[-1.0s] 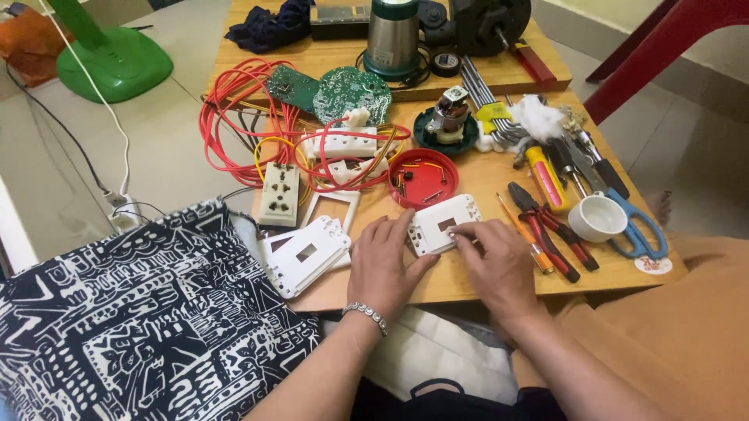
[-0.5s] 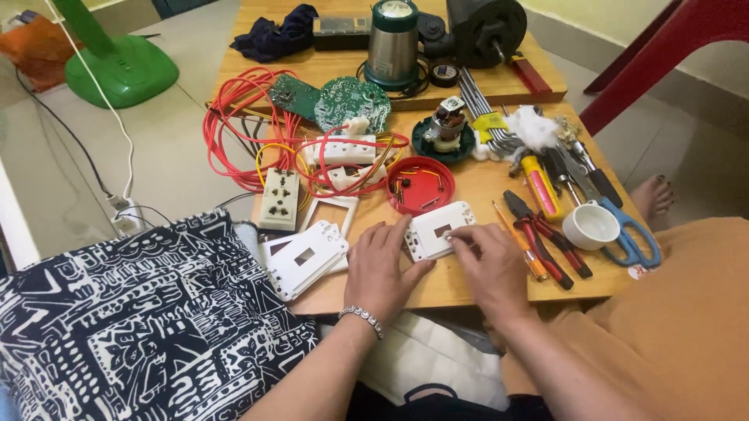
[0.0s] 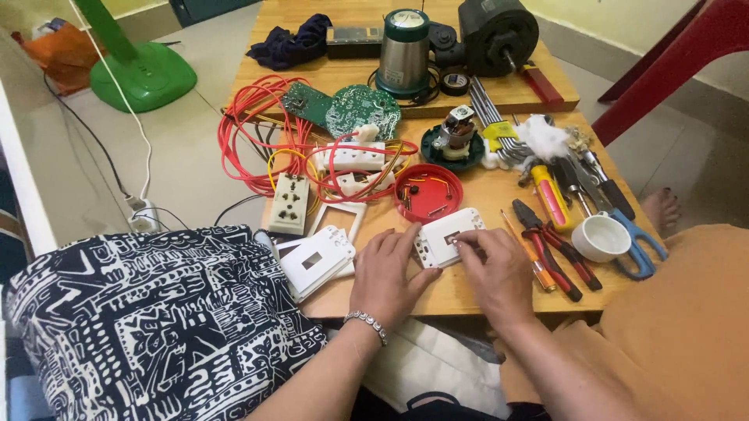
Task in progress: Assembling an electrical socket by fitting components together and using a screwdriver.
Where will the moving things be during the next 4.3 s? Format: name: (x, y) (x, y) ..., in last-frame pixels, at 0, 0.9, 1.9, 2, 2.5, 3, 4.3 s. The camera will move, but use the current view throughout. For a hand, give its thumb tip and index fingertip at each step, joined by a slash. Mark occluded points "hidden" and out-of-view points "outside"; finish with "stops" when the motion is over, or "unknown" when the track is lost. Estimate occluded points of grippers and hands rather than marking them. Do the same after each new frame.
right hand: (459, 239)/(458, 234) (467, 237)/(473, 235) (473, 233)/(477, 232) (476, 232)/(481, 231) (461, 229)/(466, 224) (467, 221)/(471, 222) (461, 247)/(464, 247)

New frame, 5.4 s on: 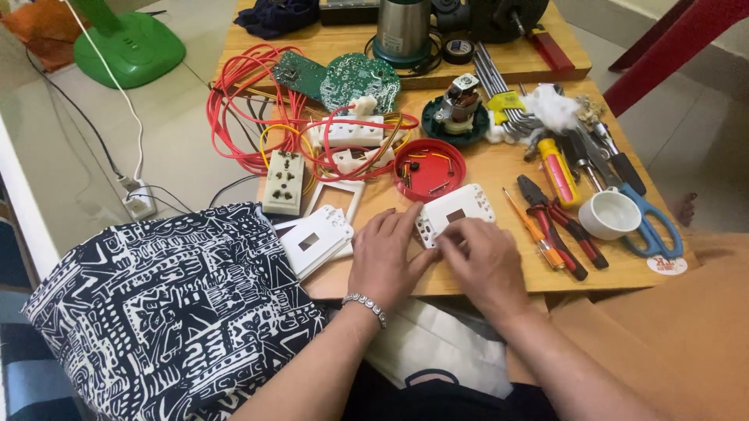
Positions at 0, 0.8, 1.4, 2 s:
white socket faceplate: (455, 215) (449, 217) (438, 228) (430, 219)
left hand: (437, 252)/(418, 201) (438, 255)/(417, 206) (425, 237)/(409, 209) (415, 223)/(407, 221)
right hand: (438, 239)/(446, 238) (442, 224)/(448, 224) (443, 237)/(448, 231) (466, 225)/(468, 218)

